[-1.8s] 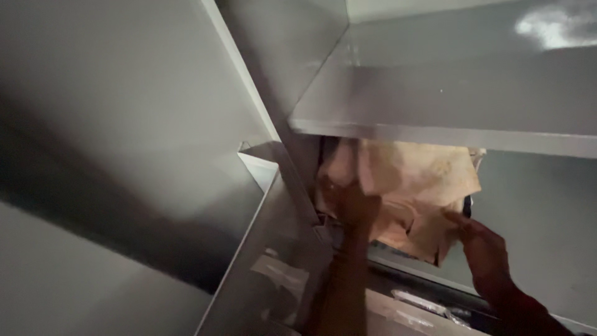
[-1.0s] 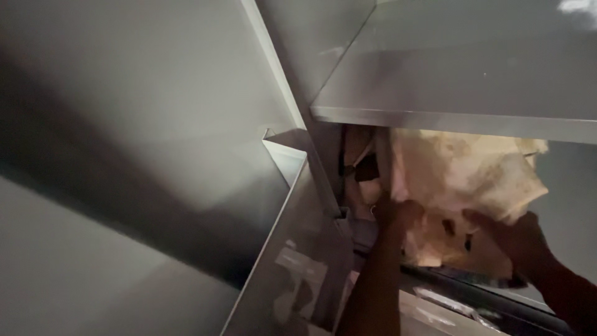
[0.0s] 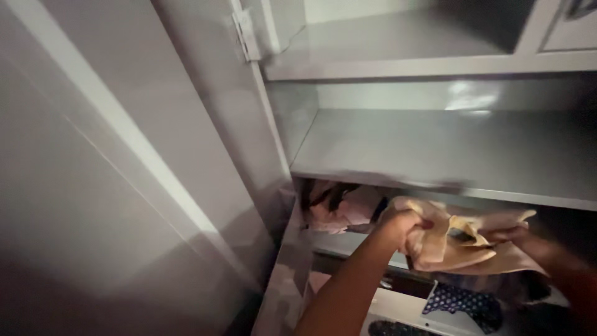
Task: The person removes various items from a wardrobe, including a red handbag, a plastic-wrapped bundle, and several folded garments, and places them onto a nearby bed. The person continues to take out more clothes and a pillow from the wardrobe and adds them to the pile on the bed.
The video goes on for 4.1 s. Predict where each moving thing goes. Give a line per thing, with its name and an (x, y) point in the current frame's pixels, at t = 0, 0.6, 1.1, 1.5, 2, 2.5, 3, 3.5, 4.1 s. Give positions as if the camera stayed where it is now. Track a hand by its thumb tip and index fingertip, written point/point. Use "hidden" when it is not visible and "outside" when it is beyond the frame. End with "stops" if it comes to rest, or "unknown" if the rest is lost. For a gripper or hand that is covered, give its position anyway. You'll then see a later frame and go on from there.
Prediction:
cream folded cloth bundle: (462, 245) outside outside hidden hidden hidden hidden hidden hidden
left hand: (430, 219)/(425, 218) (538, 228)/(535, 226) outside unknown
right hand: (505, 228)/(487, 235) outside outside unknown

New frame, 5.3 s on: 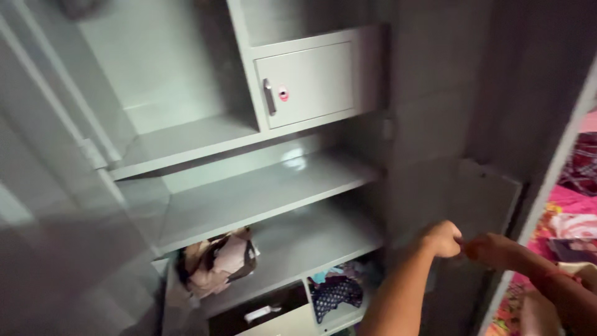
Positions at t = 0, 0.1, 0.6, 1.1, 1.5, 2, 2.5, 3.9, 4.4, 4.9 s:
leaf-patterned pink, brown and black cloth: (218, 261) (218, 261) (218, 261) (218, 261) (218, 261) (218, 261) (218, 261) (236, 259) (252, 257) (249, 243)
left hand: (456, 253)/(458, 247) (440, 242)/(444, 239) (361, 233)/(365, 224) (294, 228)/(303, 226) (287, 227)/(292, 223) (265, 229)/(263, 229) (242, 253)/(236, 252) (230, 281)/(225, 275) (246, 261)/(243, 261) (230, 240)/(228, 245)
right hand: (472, 255)/(467, 257) (453, 246)/(445, 247) (368, 233)/(370, 237) (302, 225)/(309, 237) (295, 224)/(299, 233) (281, 235)/(278, 239) (264, 265)/(266, 265) (250, 269)/(246, 259) (265, 271)/(265, 267) (252, 236)/(251, 230)

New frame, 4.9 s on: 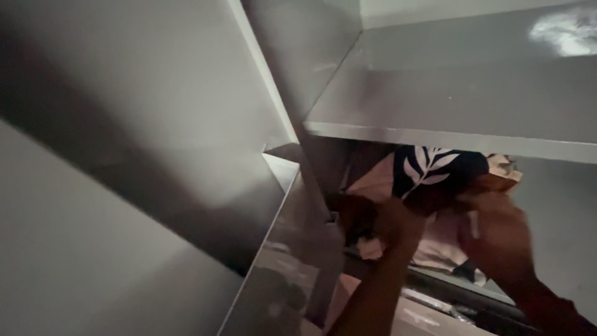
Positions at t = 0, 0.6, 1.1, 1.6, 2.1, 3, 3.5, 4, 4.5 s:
leaf-patterned pink, brown and black cloth: (434, 201) (435, 212) (428, 218) (460, 228) (544, 311) hidden hidden hidden hidden
left hand: (414, 203)/(405, 205) (387, 208)/(378, 206) (389, 215)/(382, 211) (419, 233)/(414, 225) (505, 285)/(511, 269) unknown
right hand: (462, 228)/(466, 214) (439, 275)/(424, 231) (427, 264)/(409, 231) (446, 247)/(465, 217) outside/(567, 229) unknown

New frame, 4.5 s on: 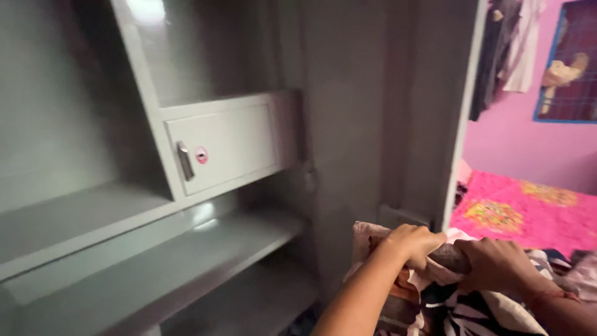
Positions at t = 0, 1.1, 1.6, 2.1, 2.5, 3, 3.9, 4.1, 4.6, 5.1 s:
leaf-patterned pink, brown and black cloth: (448, 289) (566, 295) (538, 278) (542, 281) (550, 281) (542, 282) hidden hidden hidden hidden
left hand: (420, 266)/(434, 245) (560, 253)/(568, 244) (522, 293)/(526, 272) (521, 306)/(525, 286) (537, 302)/(539, 277) (508, 292)/(506, 265) (344, 258)/(347, 243) (320, 255)/(323, 241) (276, 274)/(281, 265) (214, 296)/(219, 284)
right hand: (463, 290)/(464, 259) (571, 286)/(596, 277) (551, 316)/(545, 286) (547, 320)/(540, 294) (547, 314)/(542, 297) (512, 294)/(504, 291) (349, 242)/(355, 251) (325, 240)/(332, 245) (286, 259)/(294, 261) (223, 289)/(236, 286)

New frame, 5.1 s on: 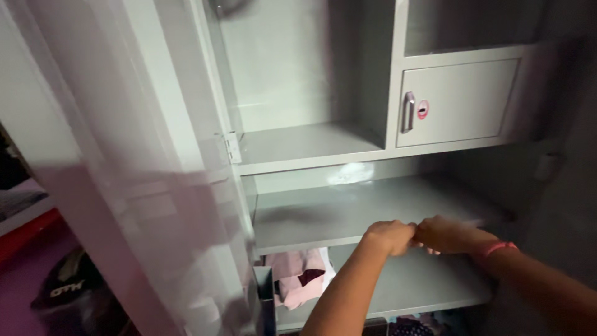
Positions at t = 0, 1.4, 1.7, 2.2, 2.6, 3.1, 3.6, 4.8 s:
pink cloth with dark lining: (297, 274) (297, 274) (297, 274) (297, 274) (276, 254) (281, 262) (294, 279) (310, 273)
white folded cloth: (327, 267) (327, 267) (327, 267) (327, 267) (311, 239) (317, 248) (331, 270) (324, 256)
left hand: (404, 245)/(409, 237) (306, 283)/(306, 271) (312, 295)/(309, 284) (300, 270)/(292, 249) (284, 253)/(276, 243) (295, 270)/(292, 266) (310, 282)/(306, 281) (306, 279)/(279, 276)
right hand: (412, 242)/(423, 247) (339, 288)/(342, 283) (336, 307)/(337, 297) (305, 274)/(312, 260) (300, 268)/(315, 261) (303, 268)/(316, 275) (321, 294)/(331, 301) (312, 268)/(337, 259)

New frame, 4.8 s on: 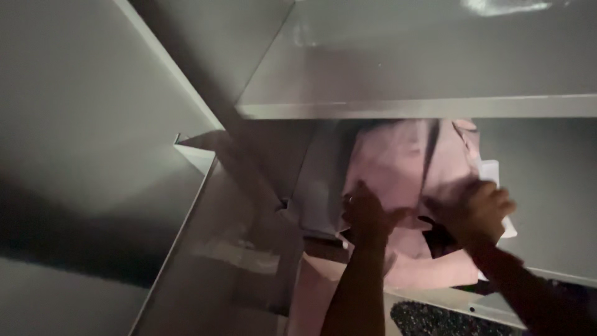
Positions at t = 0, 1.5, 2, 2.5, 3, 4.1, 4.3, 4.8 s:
pink cloth with dark lining: (415, 196) (418, 208) (418, 201) (431, 209) (491, 252) hidden hidden hidden
left hand: (409, 211)/(360, 192) (409, 237)/(355, 210) (414, 239)/(362, 214) (409, 235)/(371, 212) (444, 218)/(413, 201) outside outside unknown
right hand: (426, 195)/(488, 190) (421, 233)/(477, 210) (417, 240)/(449, 217) (438, 236)/(486, 228) (522, 247)/(506, 224) unknown

